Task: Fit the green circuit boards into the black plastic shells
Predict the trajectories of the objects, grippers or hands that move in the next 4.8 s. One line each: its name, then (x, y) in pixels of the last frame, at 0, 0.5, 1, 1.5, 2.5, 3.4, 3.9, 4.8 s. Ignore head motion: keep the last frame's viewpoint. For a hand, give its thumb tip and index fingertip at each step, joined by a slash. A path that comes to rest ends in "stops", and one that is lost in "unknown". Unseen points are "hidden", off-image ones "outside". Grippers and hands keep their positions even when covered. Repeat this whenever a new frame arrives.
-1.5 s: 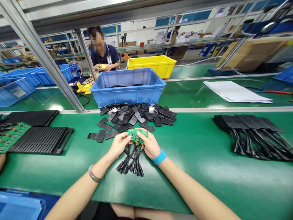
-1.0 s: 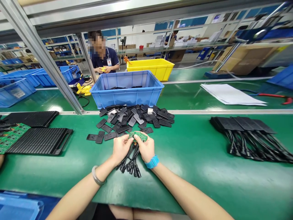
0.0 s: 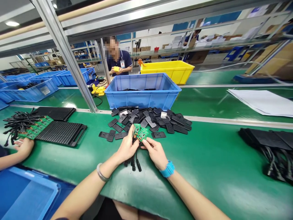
bunch of green circuit boards with cables: (137, 142) (95, 136) stops
green circuit board with cables: (142, 136) (145, 133) (147, 128) (140, 136) (138, 135) (135, 138) stops
black plastic shell base: hidden hidden (122, 119) (136, 133) (135, 133) (134, 135) stops
left hand: (138, 141)/(133, 124) (98, 135)/(94, 122) (119, 124)/(122, 117) (141, 141)/(139, 132) (139, 137)/(138, 130) (138, 135)/(137, 134) stops
right hand: (142, 140)/(141, 143) (146, 138)/(147, 137) (153, 134)/(153, 131) (148, 140)/(145, 136) (147, 142)/(142, 136) (141, 144)/(139, 141) (138, 147)/(141, 153) (139, 144)/(141, 152)

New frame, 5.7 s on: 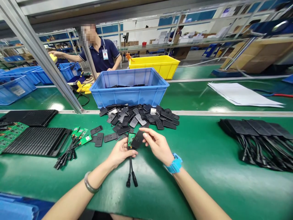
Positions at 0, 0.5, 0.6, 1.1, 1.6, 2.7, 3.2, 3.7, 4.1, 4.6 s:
black plastic shell base: (130, 141) (133, 143) (133, 143) (133, 145) (150, 135) (184, 138) stops
black plastic shell cover: (137, 140) (136, 144) (135, 144) (134, 145) (150, 134) (184, 138) stops
green circuit board with cables: hidden hidden hidden hidden hidden (141, 135) (138, 132) (131, 136) (127, 138) (126, 139)
black plastic shell base: hidden hidden hidden hidden hidden hidden (112, 115) (124, 136) (125, 138) (124, 140)
left hand: (139, 152)/(137, 141) (141, 158)/(140, 143) (141, 159)/(140, 143) (139, 153)/(138, 137) (134, 155)/(137, 137) (110, 111)/(112, 109) (116, 119)/(113, 111) (130, 141)/(128, 130) (132, 143)/(130, 132) (128, 137)/(130, 136)
right hand: (143, 134)/(139, 131) (140, 136)/(138, 136) (140, 137)/(138, 136) (137, 138)/(136, 144) (150, 140)/(149, 129) (140, 138)/(139, 140) (141, 138)/(139, 129) (139, 140)/(136, 137) (136, 144)/(131, 138) (134, 146)/(128, 140)

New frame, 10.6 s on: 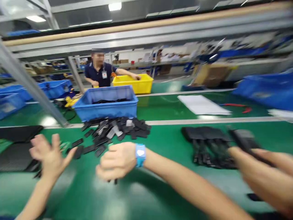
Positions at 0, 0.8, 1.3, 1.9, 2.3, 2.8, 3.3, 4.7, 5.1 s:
green circuit board with cables: hidden (100, 144) (97, 148) (89, 144) (96, 144) (100, 145) hidden hidden hidden
black plastic shell base: hidden (104, 144) (104, 148) (95, 147) (102, 147) (105, 148) (106, 150) (172, 135) (172, 135)
black plastic shell cover: hidden hidden hidden hidden (115, 132) (108, 148) (106, 149) (172, 135) (172, 135)
left hand: (77, 145)/(56, 130) (102, 144)/(104, 139) (99, 146)/(100, 143) (91, 141)/(95, 141) (101, 148)/(100, 143) (105, 155)/(105, 145) (105, 153)/(106, 144) (48, 162)/(48, 163) (55, 151)/(57, 147)
right hand: (101, 170)/(99, 168) (101, 153)/(102, 141) (100, 154)/(104, 154) (101, 138)/(101, 128) (105, 132)/(106, 130) (103, 142)/(105, 140) (102, 142)/(104, 140) (111, 153)/(108, 147) (93, 164)/(92, 160)

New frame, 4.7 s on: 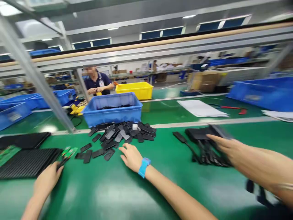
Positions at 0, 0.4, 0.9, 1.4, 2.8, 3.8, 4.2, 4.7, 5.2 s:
green circuit board with cables: hidden (69, 138) (122, 141) (115, 135) (109, 152) (107, 151) (101, 148) (104, 147) (106, 148)
black plastic shell base: hidden hidden hidden (107, 142) (109, 153) (108, 152) (102, 149) (106, 149) (107, 150)
black plastic shell cover: hidden hidden hidden hidden hidden hidden hidden (118, 135) (115, 147)
left hand: (61, 167)/(61, 168) (72, 153)/(72, 151) (101, 126)/(102, 123) (109, 144)/(106, 138) (108, 147)/(108, 145) (109, 147)/(109, 147) (105, 145)/(105, 146) (109, 148)/(107, 146) (112, 151)/(110, 145)
right hand: (123, 156)/(119, 150) (109, 165)/(106, 162) (124, 143)/(123, 147) (120, 138)/(117, 138) (113, 156)/(116, 159) (111, 156)/(116, 162) (114, 140)/(113, 140) (113, 139)/(115, 129) (113, 152)/(115, 146)

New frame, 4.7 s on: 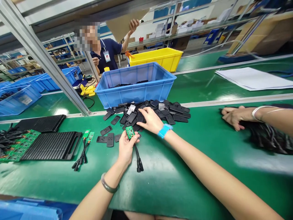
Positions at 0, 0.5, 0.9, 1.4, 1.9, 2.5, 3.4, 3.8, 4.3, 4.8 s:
green circuit board with cables: (130, 133) (133, 134) (137, 136) (142, 140) hidden hidden hidden hidden hidden hidden
black plastic shell base: (130, 134) (132, 136) (136, 137) (142, 140) (143, 141) (143, 135) (208, 128) stops
black plastic shell cover: (140, 118) (141, 132) (145, 133) (145, 140) (144, 140) (143, 134) (208, 127) stops
green circuit board with cables: hidden hidden hidden hidden hidden hidden (90, 137) (133, 127) (151, 122) (145, 129)
left hand: (138, 134)/(133, 131) (143, 137)/(136, 130) (147, 141)/(141, 134) (155, 151)/(149, 137) (152, 148)/(148, 136) (156, 152)/(143, 130) (88, 146)/(86, 141) (120, 137)/(120, 131) (116, 113)/(113, 111) (121, 106)/(124, 102)
right hand: (138, 123)/(138, 111) (144, 139)/(143, 132) (152, 132)/(153, 126) (149, 132)/(150, 132) (148, 133)/(145, 134) (144, 139)/(143, 125) (154, 133)/(149, 128) (142, 146)/(134, 139) (152, 132)/(153, 133) (148, 136)/(146, 136)

